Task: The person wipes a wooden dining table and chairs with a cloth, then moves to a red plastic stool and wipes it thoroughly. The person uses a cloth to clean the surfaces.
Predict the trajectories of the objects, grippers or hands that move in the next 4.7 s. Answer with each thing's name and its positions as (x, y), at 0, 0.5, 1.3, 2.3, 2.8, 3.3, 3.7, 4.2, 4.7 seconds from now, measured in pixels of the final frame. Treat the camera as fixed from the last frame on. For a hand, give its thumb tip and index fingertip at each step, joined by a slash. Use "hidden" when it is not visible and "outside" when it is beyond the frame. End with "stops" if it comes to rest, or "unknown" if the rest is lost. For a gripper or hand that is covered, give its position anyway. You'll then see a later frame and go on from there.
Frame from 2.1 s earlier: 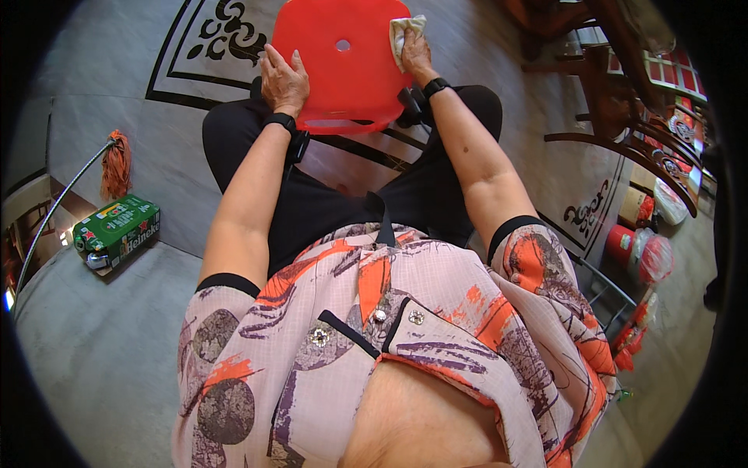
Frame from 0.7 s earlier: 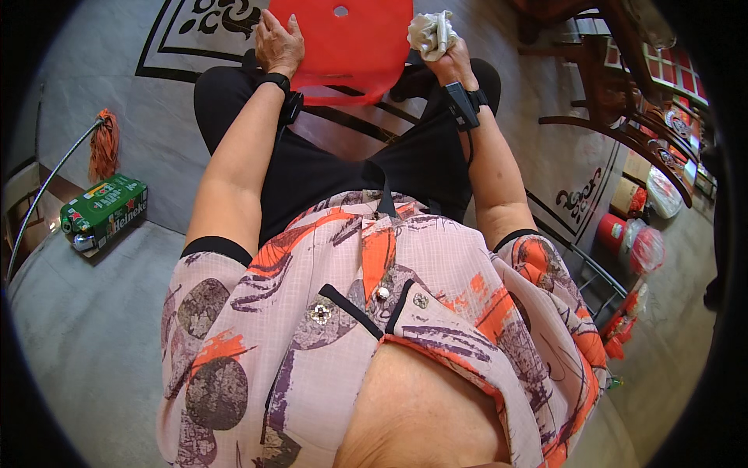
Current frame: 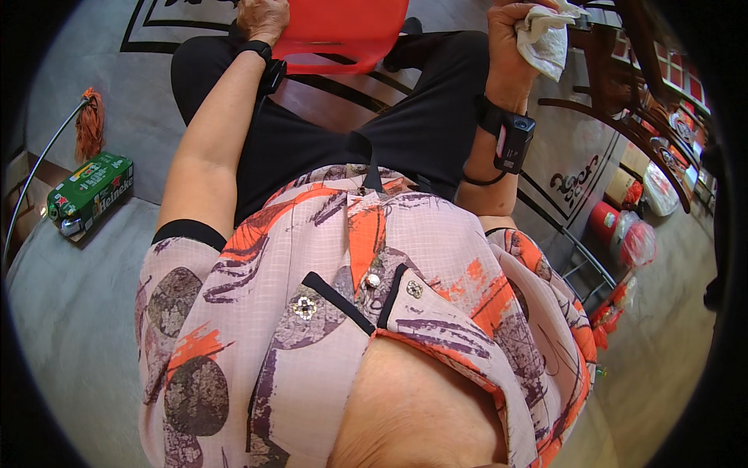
white cleaning cloth: (546, 37) (408, 15) (385, 14) (340, 78) (377, 142) (380, 146) (378, 145) (335, 53) (344, 56)
left hand: outside outside outside (336, 61)/(354, 62) (396, 129)/(392, 116) (403, 129)/(407, 129) (399, 127)/(397, 131) (329, 37)/(340, 32) (338, 42)/(345, 32)
right hand: (572, 16)/outside outside outside outside outside outside outside outside outside

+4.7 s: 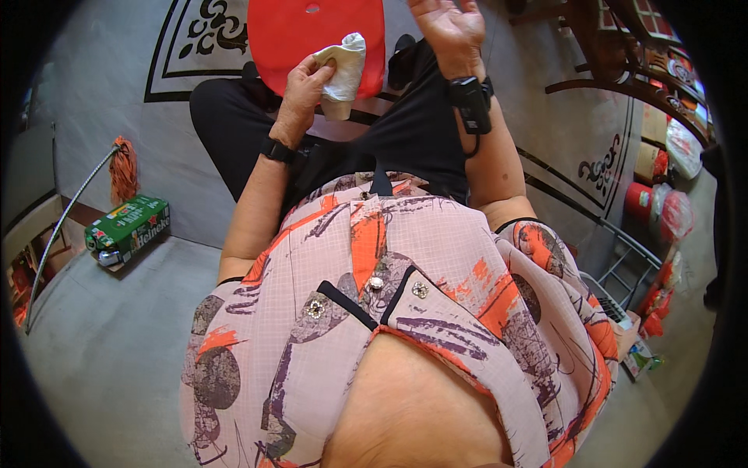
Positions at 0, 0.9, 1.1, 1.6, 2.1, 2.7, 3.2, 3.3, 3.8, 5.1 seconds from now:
white cleaning cloth: (342, 74) (345, 67) (337, 66) (324, 64) (303, 47) outside (281, 8) outside (343, 12) (251, 37)
left hand: (333, 62)/(338, 52) (332, 62)/(336, 52) (321, 52)/(329, 42) (295, 42)/(299, 35) (297, 41)/(277, 23) outside (272, 25)/(280, 8) outside (335, 22)/(352, 3) (252, 49)/(246, 44)
right hand: outside outside (353, 28)/(347, 22) (337, 55)/(335, 50) (360, 19)/(383, 3) (359, 14)/(380, 5) (350, 19)/(372, 8) (348, 20)/(369, 9) (345, 27)/(366, 12) (368, 13)/(387, 4)

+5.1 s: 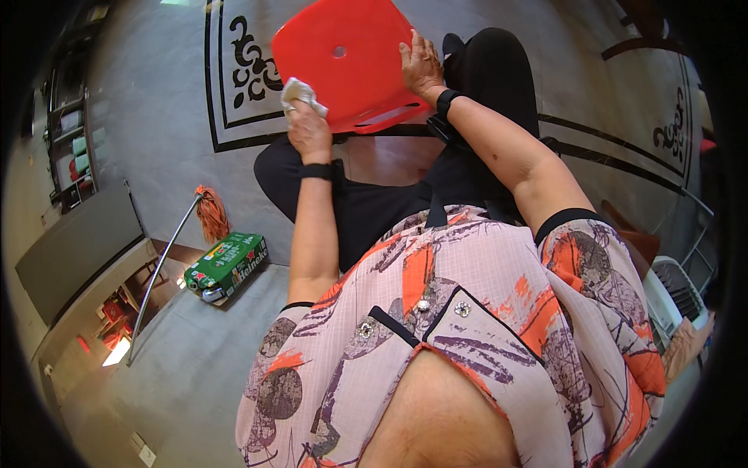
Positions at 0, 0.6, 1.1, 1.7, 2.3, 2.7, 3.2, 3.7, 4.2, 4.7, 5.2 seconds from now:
white cleaning cloth: (300, 96) (322, 57) (347, 46) (364, 43) (354, 102) (291, 59) (313, 90) (293, 62) (299, 75) (296, 65) (298, 61)
left hand: (305, 106)/(298, 102) (337, 55)/(318, 36) (366, 47)/(359, 24) (383, 50)/(372, 18) (369, 103)/(358, 81) (303, 54)/(285, 38) (329, 92)/(307, 78) (287, 59)/(277, 50) (304, 81)/(281, 73) (301, 65)/(276, 60) (295, 58)/(274, 54)
right hand: (398, 45)/(413, 29) (391, 29)/(409, 19) (393, 27)/(409, 19) (397, 25)/(412, 15) stops

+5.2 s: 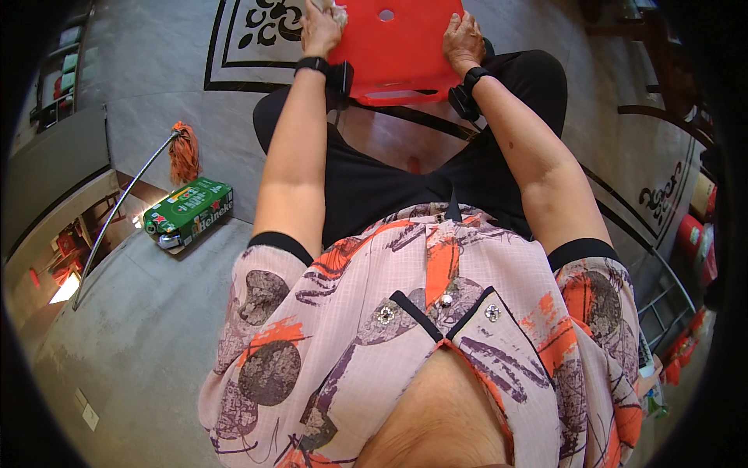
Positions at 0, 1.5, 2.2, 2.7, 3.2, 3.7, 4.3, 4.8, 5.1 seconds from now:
white cleaning cloth: (331, 14) (331, 18) (326, 15) (325, 15) (327, 16) (330, 19) (334, 18) (337, 7) outside
left hand: (330, 10)/outside (338, 24)/(310, 11) (333, 21)/(306, 7) (332, 21)/(307, 7) (326, 21)/(303, 5) (337, 23)/(309, 8) (340, 23)/(312, 10) outside outside
right hand: (454, 14)/(464, 10) (430, 14)/(432, 3) outside/(401, 462) (445, 466)/(427, 456) (474, 29)/(463, 32) outside/(471, 2) (469, 5)/(463, 19) (475, 7)/(468, 22) (471, 7)/(467, 23)

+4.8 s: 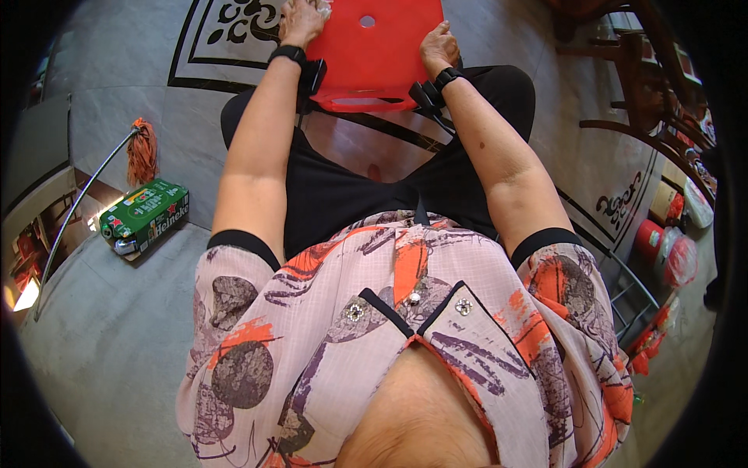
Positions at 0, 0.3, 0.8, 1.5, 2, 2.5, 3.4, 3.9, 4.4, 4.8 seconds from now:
white cleaning cloth: (316, 9) (317, 0) (313, 53) (311, 4) (339, 27) (356, 17) (370, 81) (342, 63) (327, 57) (331, 42)
left hand: outside outside (329, 55)/(304, 33) (338, 1)/outside (358, 31)/(352, 3) (375, 21)/outside (358, 66)/(342, 51) (335, 34)/(331, 17) (358, 73)/(349, 47) (349, 51)/(354, 32)
right hand: (449, 21)/(440, 35) (445, 20)/(439, 36) (422, 19)/(433, 34) stops

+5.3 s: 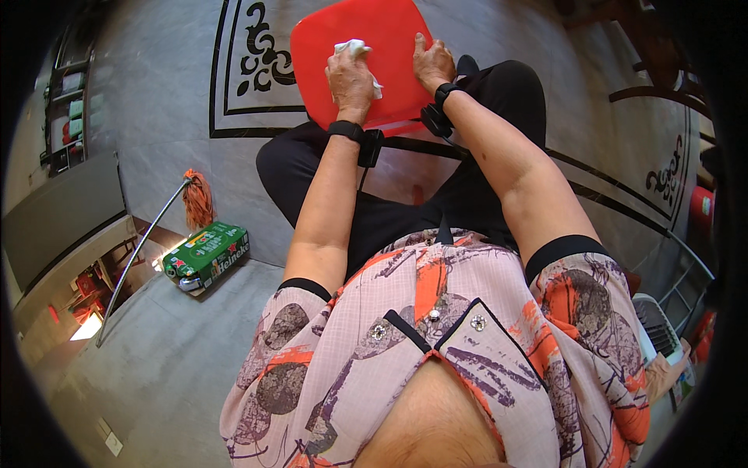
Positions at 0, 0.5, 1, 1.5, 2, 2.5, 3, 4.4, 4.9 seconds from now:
white cleaning cloth: (355, 62) (353, 63) (367, 70) (351, 59) (363, 69) (369, 74) (355, 75) (343, 64) (344, 65)
left hand: (368, 56)/(359, 48) (365, 62)/(364, 57) (371, 58)/(359, 56) (358, 58)/(360, 56) (362, 54)/(363, 46) (366, 59)/(370, 54) (350, 58)/(354, 50) (340, 52)/(341, 44) (339, 50)/(342, 44)
right hand: (417, 33)/(434, 45) (417, 34)/(435, 45) (416, 34)/(434, 45) (417, 35)/(434, 44) (424, 31)/(433, 39) (504, 43)/(475, 35) (630, 51)/(623, 18) unknown

